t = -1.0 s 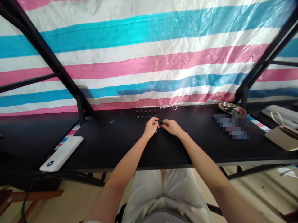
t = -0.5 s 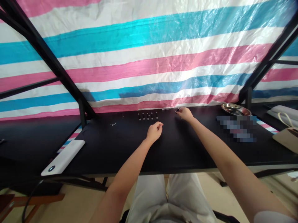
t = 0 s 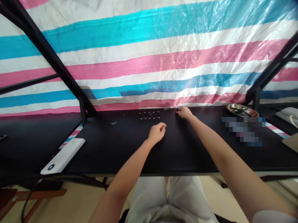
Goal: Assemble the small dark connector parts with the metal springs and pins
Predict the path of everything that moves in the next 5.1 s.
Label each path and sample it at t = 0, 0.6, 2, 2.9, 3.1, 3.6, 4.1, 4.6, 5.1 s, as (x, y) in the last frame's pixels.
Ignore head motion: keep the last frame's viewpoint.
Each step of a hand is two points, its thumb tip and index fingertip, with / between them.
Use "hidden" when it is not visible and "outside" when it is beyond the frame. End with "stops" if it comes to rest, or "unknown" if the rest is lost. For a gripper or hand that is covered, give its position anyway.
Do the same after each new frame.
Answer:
small dark connector: (159, 115) (159, 115) (159, 115) (159, 121) (163, 122) stops
left hand: (164, 128)/(166, 128) (164, 128)/(167, 127) (164, 126)/(164, 128) (159, 119)/(159, 120) stops
right hand: (177, 113)/(178, 114) (179, 113)/(179, 114) (158, 119)/(160, 117) (163, 124)/(161, 123) (166, 124)/(163, 121) (167, 123)/(164, 120) stops

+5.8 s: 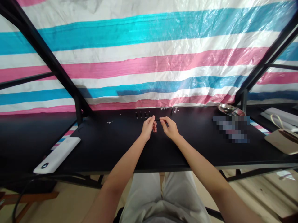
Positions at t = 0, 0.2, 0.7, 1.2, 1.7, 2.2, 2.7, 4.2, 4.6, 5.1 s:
small dark connector: (157, 119) (156, 120) (156, 120) (155, 120) (155, 120) (156, 120) (157, 119) (158, 121) (160, 125) (173, 113)
left hand: (155, 116)/(155, 123) (155, 117)/(154, 123) (154, 117)/(154, 124) (154, 118)/(153, 123) (153, 118)/(152, 123) (154, 117)/(153, 123) (153, 116)/(152, 124) (162, 123)/(156, 122) (158, 120)/(158, 121) (161, 125)/(161, 125)
right hand: (162, 122)/(159, 120) (162, 122)/(158, 121) (161, 123)/(158, 121) (159, 123)/(157, 121) (160, 124)/(156, 122) (162, 123)/(157, 121) (163, 121)/(159, 120) (160, 123)/(160, 122) (160, 128)/(159, 126) (173, 116)/(174, 117)

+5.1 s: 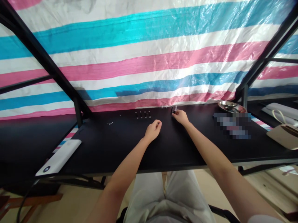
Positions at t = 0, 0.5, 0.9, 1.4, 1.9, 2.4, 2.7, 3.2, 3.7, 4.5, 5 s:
small dark connector: (149, 114) (149, 114) (149, 114) (149, 114) (149, 114) (149, 114) (149, 114) (149, 114) (150, 113) (159, 121) (160, 122)
left hand: (161, 124)/(162, 125) (162, 126)/(163, 128) (162, 126)/(163, 127) (162, 127)/(163, 128) (162, 127)/(163, 128) (161, 126)/(162, 127) (158, 125)/(159, 125) (154, 122)/(149, 112) (152, 118)/(150, 110) (157, 121)/(158, 120) (159, 123)/(159, 121)
right hand: (173, 114)/(175, 116) (172, 113)/(173, 114) (172, 113)/(173, 113) (175, 114)/(175, 113) (175, 114)/(176, 114) (176, 116)/(178, 116) (173, 123)/(175, 123) (166, 127)/(167, 127) (166, 128)/(166, 126) (164, 123)/(163, 122) (164, 123)/(163, 124)

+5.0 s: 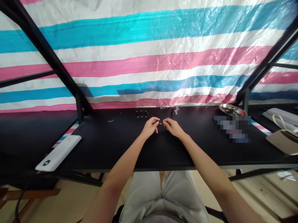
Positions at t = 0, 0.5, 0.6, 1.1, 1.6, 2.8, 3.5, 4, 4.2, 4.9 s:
small dark connector: (160, 121) (160, 121) (160, 120) (159, 121) (161, 122) (161, 123) (163, 123) (173, 112) stops
right hand: (164, 123)/(163, 124) (165, 122)/(164, 122) (165, 122)/(164, 121) (164, 124)/(163, 123) (164, 123)/(163, 122) (163, 126)/(161, 125) (165, 124)/(165, 125) (173, 115)/(173, 116) (173, 115)/(173, 116) (177, 116)/(177, 116)

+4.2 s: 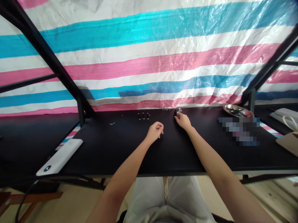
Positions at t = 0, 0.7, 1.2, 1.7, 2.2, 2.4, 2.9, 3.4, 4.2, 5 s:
small dark connector: (148, 116) (148, 116) (148, 116) (148, 116) (148, 116) (148, 116) (149, 116) (148, 117) (158, 116) (162, 125)
left hand: (163, 127)/(163, 128) (164, 129)/(164, 128) (165, 129)/(165, 129) (163, 128)/(163, 128) (150, 122)/(147, 113) (151, 123)/(147, 112) (150, 122)/(148, 112) (147, 120)/(148, 119) (158, 120)/(156, 120) (161, 126)/(160, 124)
right hand: (176, 117)/(176, 118) (180, 118)/(180, 118) (179, 118)/(180, 118) (179, 119)/(180, 118) (180, 122)/(182, 122) (179, 125)/(181, 125) (177, 125)/(178, 125) (176, 126)/(178, 125) (174, 125)/(175, 124) (167, 122)/(167, 125)

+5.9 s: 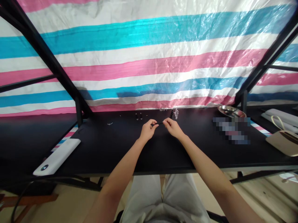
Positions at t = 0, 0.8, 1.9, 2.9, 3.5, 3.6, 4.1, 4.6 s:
small dark connector: (159, 124) (159, 123) (159, 123) (158, 123) (158, 123) (158, 123) (157, 122) (154, 120)
left hand: (157, 125)/(157, 124) (157, 124)/(156, 123) (157, 123)/(156, 126) (155, 122)/(156, 126) (154, 121)/(155, 126) stops
right hand: (164, 122)/(164, 125) (164, 122)/(164, 124) (164, 123)/(163, 122) (163, 124)/(161, 123) (162, 125)/(160, 123) (163, 125)/(161, 123) (164, 124)/(162, 122) (168, 121)/(166, 119)

